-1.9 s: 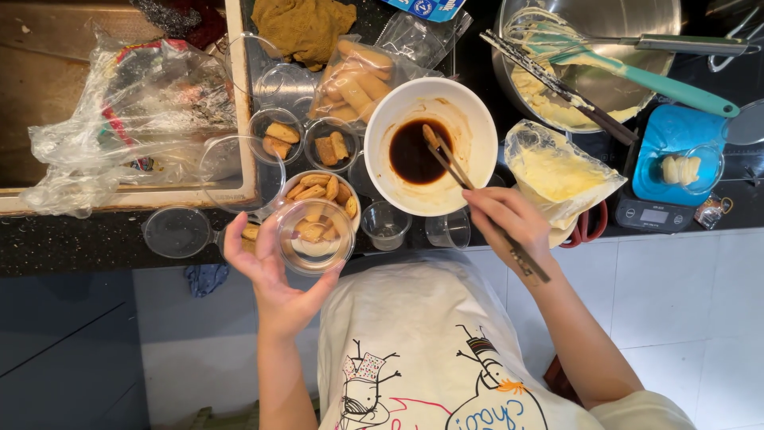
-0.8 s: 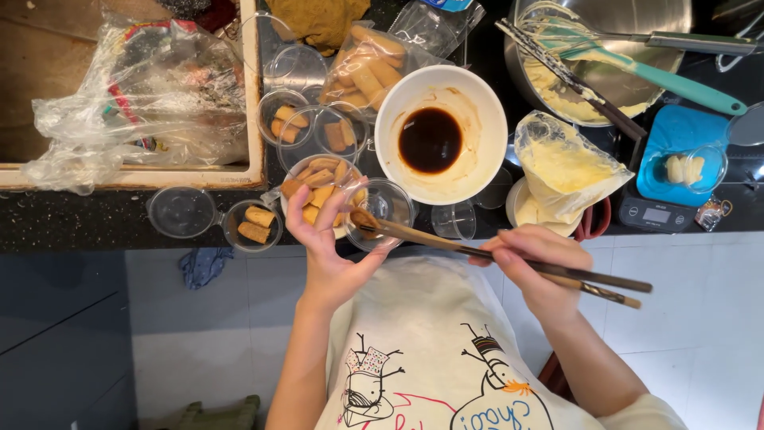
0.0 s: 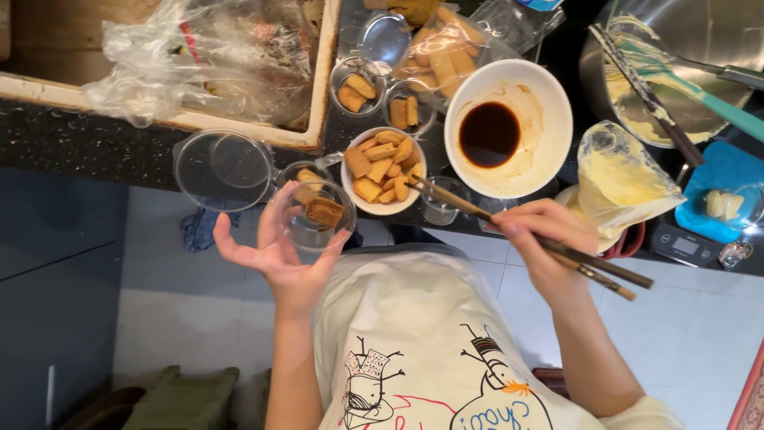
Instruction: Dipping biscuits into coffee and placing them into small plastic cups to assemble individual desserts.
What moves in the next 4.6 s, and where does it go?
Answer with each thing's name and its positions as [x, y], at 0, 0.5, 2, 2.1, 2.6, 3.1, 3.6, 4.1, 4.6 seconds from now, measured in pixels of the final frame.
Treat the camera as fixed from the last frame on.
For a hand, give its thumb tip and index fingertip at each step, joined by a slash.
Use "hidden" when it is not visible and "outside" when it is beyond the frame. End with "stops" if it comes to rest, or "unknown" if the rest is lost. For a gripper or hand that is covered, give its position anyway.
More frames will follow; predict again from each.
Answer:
pair of wooden chopsticks: [528, 235] [485, 256] [525, 236] [525, 233] [547, 226] [548, 199] [569, 211] [593, 283] [548, 290]
clear plastic cup with hinged lid: [318, 216] [318, 215] [420, 191] [418, 190] [419, 191] [415, 190] [421, 197] [432, 206] [401, 225]
biscuit piece: [323, 213] [322, 212] [417, 191] [415, 190] [416, 190] [412, 189] [418, 196] [427, 205] [403, 221]
biscuit piece: [415, 173] [412, 183] [476, 158] [479, 153] [487, 143] [473, 139] [488, 139] [439, 208] [382, 228]
left hand: [345, 230]/[229, 212] [346, 231]/[236, 213] [414, 218]/[329, 175] [414, 218]/[327, 176] [413, 216]/[329, 173] [412, 216]/[326, 170] [417, 222]/[339, 175] [431, 233]/[357, 179] [413, 245]/[333, 200]
right hand: [512, 221]/[505, 218] [457, 240]/[459, 225] [501, 230]/[508, 215] [504, 229]/[505, 211] [534, 213]/[540, 195] [545, 183]/[536, 178] [566, 198]/[569, 180] [589, 272]/[597, 259] [526, 275]/[528, 254]

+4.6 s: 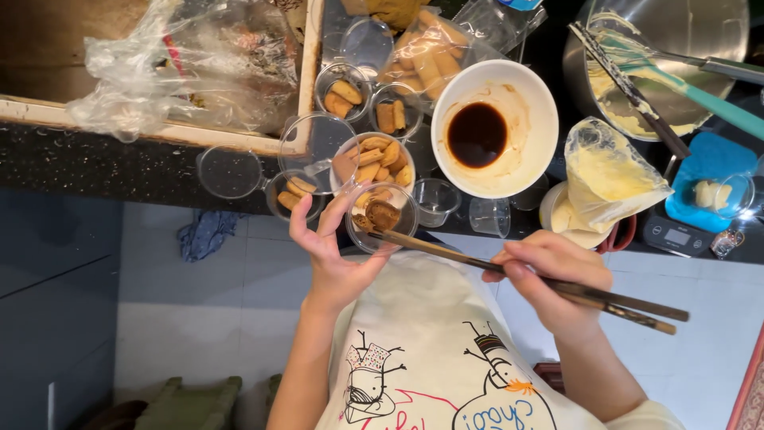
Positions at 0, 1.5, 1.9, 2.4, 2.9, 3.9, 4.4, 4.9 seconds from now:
pair of wooden chopsticks: [531, 278] [500, 257] [502, 252] [562, 260] [619, 277] [542, 221] [470, 197] [568, 207]
clear plastic cup with hinged lid: [381, 217] [194, 195] [205, 193] stops
clear plastic cup with hinged lid: [434, 202] [434, 202] [434, 202] [434, 202] [438, 207] [370, 307] [235, 276] [303, 235]
biscuit piece: [384, 214] [209, 192] [220, 191] stops
biscuit piece: [364, 222] [198, 207] [207, 204] stops
biscuit piece: [344, 166] [344, 166] [344, 166] [344, 166] [344, 166] [344, 166] [365, 175] [460, 148]
left hand: [399, 239]/[315, 196] [255, 196]/[158, 199] [260, 209]/[158, 211] [332, 249]/[312, 240] [444, 238]/[432, 214] [398, 329]/[360, 306] [285, 287]/[227, 294] [338, 256]/[284, 251]
right hand: [509, 264]/[510, 243] [497, 240]/[496, 218] [500, 235]/[499, 214] [570, 246]/[570, 228] [631, 263]/[628, 246] [545, 200]/[533, 202] [463, 189]/[455, 183] [580, 194]/[559, 192]

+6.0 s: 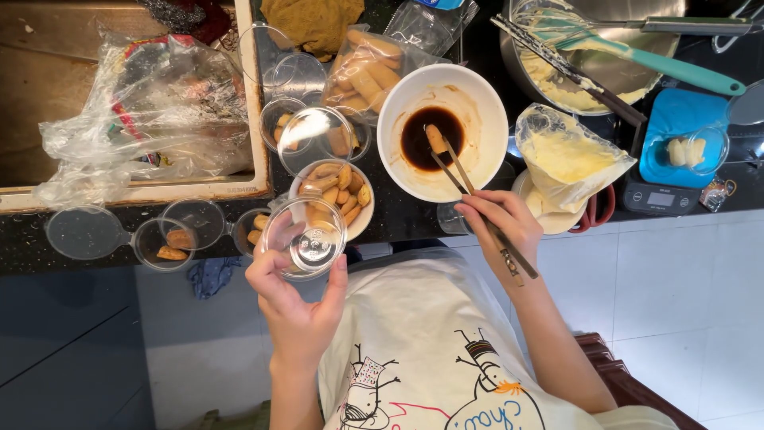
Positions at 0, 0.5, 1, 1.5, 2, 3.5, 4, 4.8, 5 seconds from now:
pair of wooden chopsticks: [483, 211] [524, 199] [528, 189] [502, 194] [502, 189] [558, 217] [485, 248] [425, 260] [410, 259]
clear plastic cup with hinged lid: [304, 238] [309, 240] [310, 242] [308, 240] [306, 237] [343, 220] [338, 240] [257, 267] [254, 267]
biscuit piece: [436, 139] [441, 140] [430, 145] [406, 158] [399, 169] [425, 152] [321, 240] [273, 255] [271, 256]
left hand: [342, 258]/[287, 256] [347, 261]/[295, 258] [348, 262]/[293, 262] [346, 263]/[291, 263] [345, 260]/[291, 257] [367, 235]/[301, 218] [362, 249]/[298, 239] [301, 259]/[219, 273] [300, 261]/[219, 273]
right hand: [462, 207]/[469, 194] [517, 181]/[519, 169] [525, 171]/[516, 171] [490, 185]/[485, 184] [516, 173]/[505, 175] [582, 215]/[558, 216] [464, 246]/[458, 238] [402, 261]/[399, 250] [382, 274]/[382, 256]

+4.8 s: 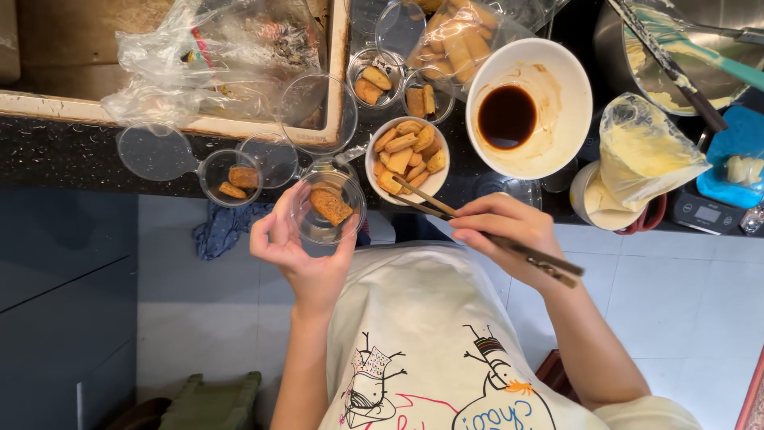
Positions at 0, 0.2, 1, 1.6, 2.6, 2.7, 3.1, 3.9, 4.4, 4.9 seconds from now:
pair of wooden chopsticks: [486, 232] [472, 228] [572, 219] [594, 194] [565, 189] [561, 188] [578, 193] [556, 262] [605, 299] [645, 310]
clear plastic cup with hinged lid: [327, 209] [324, 209] [379, 189] [433, 177] [432, 173] [431, 173] [431, 174] [418, 193] [434, 238] [457, 267]
biscuit piece: [331, 207] [327, 207] [377, 189] [428, 177] [424, 172] [423, 172] [424, 173] [413, 185] [436, 230] [457, 263]
biscuit piece: [389, 183] [389, 183] [448, 149] [496, 133] [471, 138] [469, 138] [485, 133] [392, 195] [415, 236] [441, 270]
left hand: [356, 216]/[282, 212] [354, 217]/[282, 212] [392, 207]/[327, 194] [426, 199]/[368, 183] [424, 195]/[368, 179] [424, 197]/[367, 179] [426, 197]/[372, 179] [424, 214]/[368, 195] [439, 251]/[390, 230] [461, 276]/[418, 251]
right hand: [460, 230]/[459, 219] [440, 240]/[442, 222] [561, 209]/[563, 189] [590, 179]/[590, 169] [561, 169]/[559, 153] [561, 168]/[559, 153] [587, 177]/[600, 156] [546, 246]/[559, 213] [619, 287]/[629, 262] [663, 298]/[667, 274]

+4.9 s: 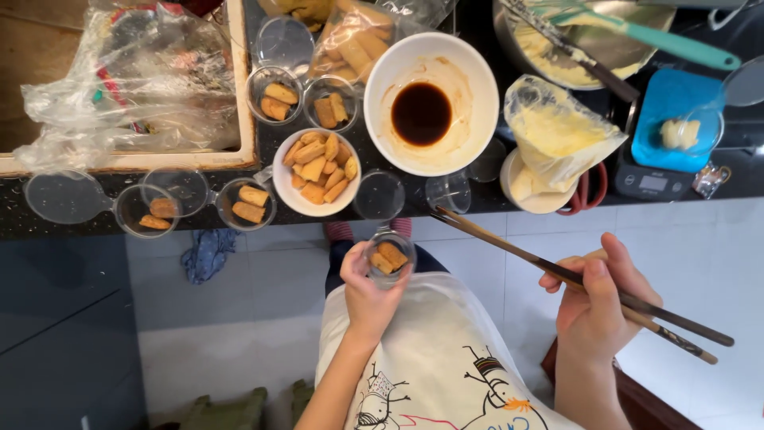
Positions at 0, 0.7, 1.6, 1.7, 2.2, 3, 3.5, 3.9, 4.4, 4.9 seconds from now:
pair of wooden chopsticks: [581, 281] [602, 263] [601, 265] [609, 265] [662, 289] [494, 246] [456, 303] [508, 281] [418, 217] [491, 220]
clear plastic cup with hinged lid: [389, 258] [399, 236] [389, 188] stops
clear plastic cup with hinged lid: [448, 191] [448, 191] [448, 191] [448, 191] [448, 191] [457, 208] [389, 255] [237, 237] [231, 220] [252, 210]
biscuit piece: [393, 254] [402, 234] [392, 181] stops
biscuit piece: [381, 263] [392, 243] [382, 191] stops
biscuit piece: hidden hidden hidden hidden hidden hidden hidden [341, 171] [341, 169] [398, 121]
left hand: [411, 267]/[362, 246] [416, 244]/[369, 232] [403, 198]/[363, 193] [400, 198]/[362, 199] [406, 202]/[364, 203] [367, 235]/[335, 235] [402, 285]/[386, 224] [286, 240]/[213, 213] [283, 220]/[206, 199] [303, 212]/[222, 187]
right hand: [598, 266]/[599, 242] [618, 250]/[618, 223] [611, 250]/[611, 225] [625, 250]/[619, 227] [713, 288]/[636, 300] [468, 234]/[469, 224] [428, 305]/[406, 277] [526, 273]/[468, 239] [413, 207]/[400, 199] [500, 221]/[489, 200]

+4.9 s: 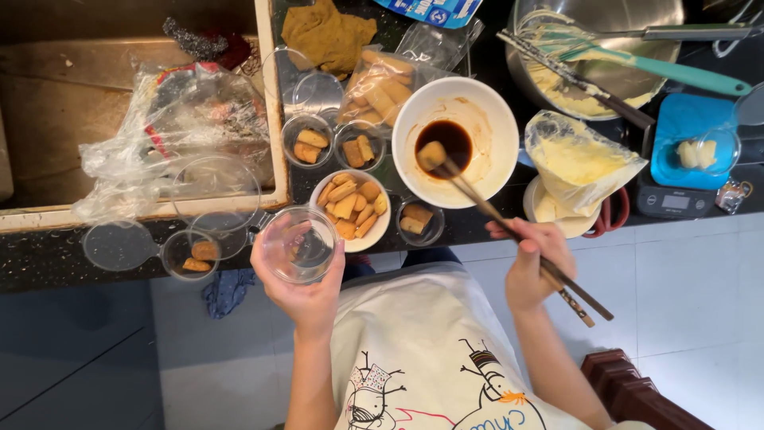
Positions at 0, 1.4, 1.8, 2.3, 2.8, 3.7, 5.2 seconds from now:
pair of wooden chopsticks: [523, 242] [552, 191] [553, 204] [491, 282] [497, 294] [420, 221] [507, 224]
clear plastic cup with hinged lid: [298, 245] [341, 236] [367, 240] [368, 256] [360, 261] [316, 259] [360, 234]
biscuit piece: [431, 155] [453, 142] [458, 155] [352, 265] [351, 264] [309, 261] [358, 232]
biscuit piece: hidden hidden hidden hidden hidden [332, 190] [435, 165]
left hand: [342, 243]/[270, 225] [379, 237]/[314, 217] [398, 244]/[338, 217] [393, 262]/[341, 233] [385, 266]/[334, 239] [337, 257]/[282, 244] [384, 234]/[333, 213]
right hand: [533, 244]/[520, 223] [540, 177]/[539, 162] [545, 189]/[545, 173] [484, 273]/[481, 252] [474, 281]/[472, 253] [395, 232]/[391, 218] [481, 227]/[481, 210]

